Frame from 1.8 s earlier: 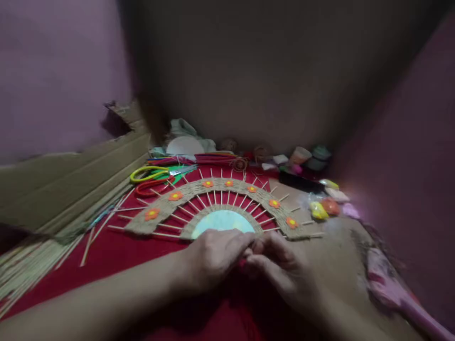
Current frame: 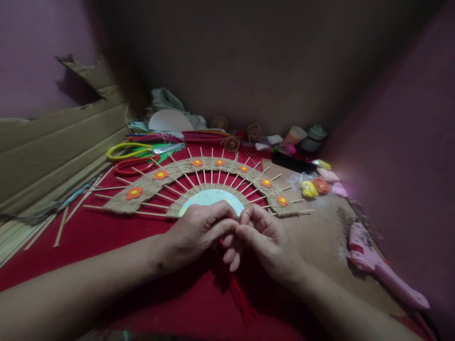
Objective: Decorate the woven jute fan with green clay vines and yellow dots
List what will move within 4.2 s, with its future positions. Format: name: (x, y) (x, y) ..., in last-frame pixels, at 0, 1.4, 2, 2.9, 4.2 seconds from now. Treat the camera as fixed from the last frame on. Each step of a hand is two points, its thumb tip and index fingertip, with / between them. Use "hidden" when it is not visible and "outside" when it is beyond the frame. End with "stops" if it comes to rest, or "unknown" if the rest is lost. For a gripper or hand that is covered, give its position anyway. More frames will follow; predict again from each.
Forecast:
red beaded tassel: (240, 296) (233, 278) (235, 280) (226, 282) (240, 288)
left hand: (237, 223)/(235, 234) (240, 213)/(244, 213) (243, 225)/(244, 213) (235, 223)/(223, 223) (242, 230)/(227, 242)
right hand: (236, 227)/(244, 230) (235, 220)/(241, 223) (243, 230)/(243, 239) (225, 270)/(230, 270) (356, 167)/(368, 152)

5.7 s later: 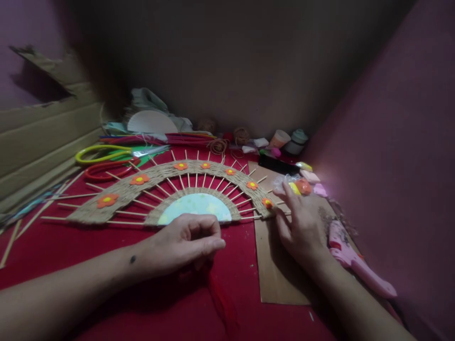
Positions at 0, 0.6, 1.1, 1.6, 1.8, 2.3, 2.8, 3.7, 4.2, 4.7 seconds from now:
red beaded tassel: (220, 296) (222, 295) (218, 295) (218, 296) (217, 296) (218, 295) (216, 291) (212, 290) stops
left hand: (227, 241)/(213, 250) (226, 242)/(212, 249) (225, 241)/(211, 249) (226, 242)/(211, 250) (225, 241)/(211, 249) (226, 242)/(212, 250) (221, 231)/(207, 242) (211, 214)/(201, 222) unknown
right hand: (280, 210)/(282, 181) (263, 194)/(275, 153) (252, 195)/(257, 165) (250, 193)/(257, 169) (252, 193)/(257, 169) (264, 183)/(273, 153) (260, 196)/(265, 165) (238, 217)/(230, 198) (234, 223)/(224, 207) (235, 222)/(224, 207)

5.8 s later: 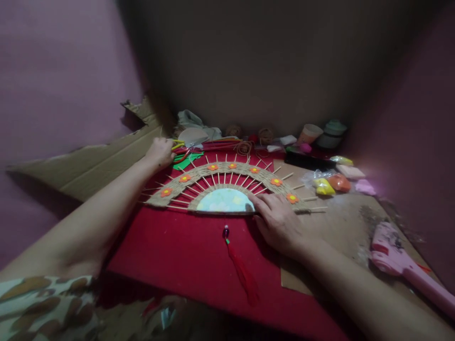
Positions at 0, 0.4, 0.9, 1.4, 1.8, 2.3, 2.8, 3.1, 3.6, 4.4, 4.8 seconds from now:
left hand: (181, 153)/(179, 146) (190, 165)/(190, 164) (194, 169)/(196, 170) (206, 173)/(213, 160) (207, 174)/(212, 159) (203, 167)/(203, 152) (202, 167)/(202, 151) (198, 164)/(199, 159) (198, 164)/(194, 158) (200, 168)/(194, 163) (199, 171)/(193, 165)
right hand: (258, 213)/(248, 197) (259, 210)/(249, 200) (259, 220)/(250, 208) (255, 215)/(248, 201) (255, 215)/(250, 205) (266, 199)/(269, 172) (276, 194)/(283, 167) (254, 216)/(248, 201) (254, 221)/(242, 203) (248, 230)/(243, 211) (244, 231)/(243, 207)

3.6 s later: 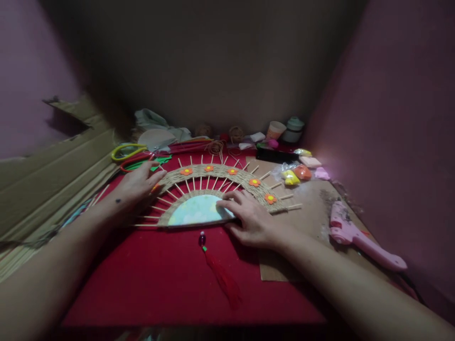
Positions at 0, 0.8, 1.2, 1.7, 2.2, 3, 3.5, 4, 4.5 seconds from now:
red beaded tassel: (217, 271) (217, 271) (217, 271) (217, 271) (225, 290) hidden hidden (208, 302) (208, 302)
left hand: (165, 171)/(159, 165) (167, 175)/(161, 169) (167, 178)/(159, 172) (149, 163)/(143, 148) (212, 285)/(215, 293) unknown
right hand: (231, 223)/(217, 206) (225, 234)/(219, 215) (222, 235)/(218, 211) (234, 214)/(222, 202) (232, 216)/(219, 204) (224, 224)/(220, 217) (223, 231)/(220, 220) (223, 231)/(218, 218) (191, 231)/(195, 219)

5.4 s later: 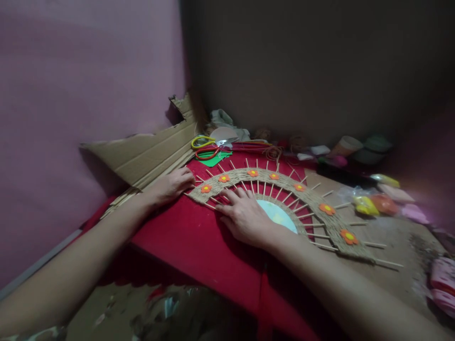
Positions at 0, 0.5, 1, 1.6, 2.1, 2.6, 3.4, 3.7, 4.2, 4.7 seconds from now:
woven jute fan with orange flowers: (263, 196) (264, 196) (264, 195) (263, 195) (263, 195) (261, 194) (270, 194) (272, 190) (271, 187) (270, 185)
left hand: (195, 185)/(193, 188) (195, 185)/(193, 187) (198, 186)/(197, 187) (201, 191)/(193, 187) (206, 190)/(192, 185) (200, 190)/(188, 183) (237, 178)/(235, 183) (296, 226)/(297, 238) (319, 291)/(306, 290) (314, 296)/(300, 297)
right hand: (221, 216)/(217, 212) (218, 222)/(214, 210) (216, 225)/(214, 209) (226, 231)/(219, 211) (264, 238)/(257, 222) (264, 243)/(258, 221) (268, 240)/(260, 221) (284, 230)/(277, 227) (291, 221)/(281, 215) (293, 222)/(283, 214)

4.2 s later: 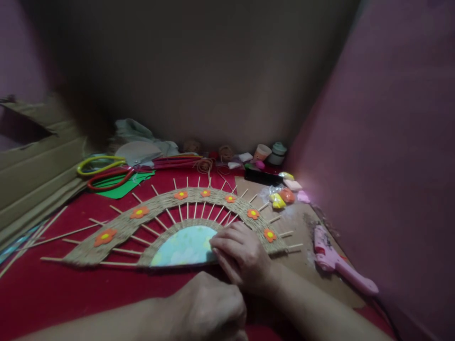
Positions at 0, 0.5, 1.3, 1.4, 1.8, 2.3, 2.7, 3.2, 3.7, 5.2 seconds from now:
bag of yellow clay: (277, 200) (277, 200) (264, 193) (253, 208) (225, 247) (224, 255) (223, 259) (264, 183) (268, 172) (268, 172)
bag of orange clay: (287, 196) (287, 196) (287, 196) (287, 196) (287, 196) (287, 196) (287, 196) (287, 196) (287, 196) (226, 247)
left hand: (247, 329)/(236, 335) (246, 332)/outside (229, 252)/(232, 245) (224, 232)/(221, 217) (217, 228)/(214, 238) (215, 238)/(213, 247) (217, 241)/(215, 251) (213, 243)/(219, 242) (210, 266)/(220, 268) (210, 238)/(210, 247)
right hand: (216, 253)/(207, 248) (218, 254)/(208, 247) (260, 199)/(264, 184) (246, 214)/(250, 196) (224, 246)/(225, 226) (233, 233)/(230, 240) (222, 243)/(224, 248) (265, 170)/(265, 174) (282, 173)/(286, 172) (220, 233)/(219, 243)

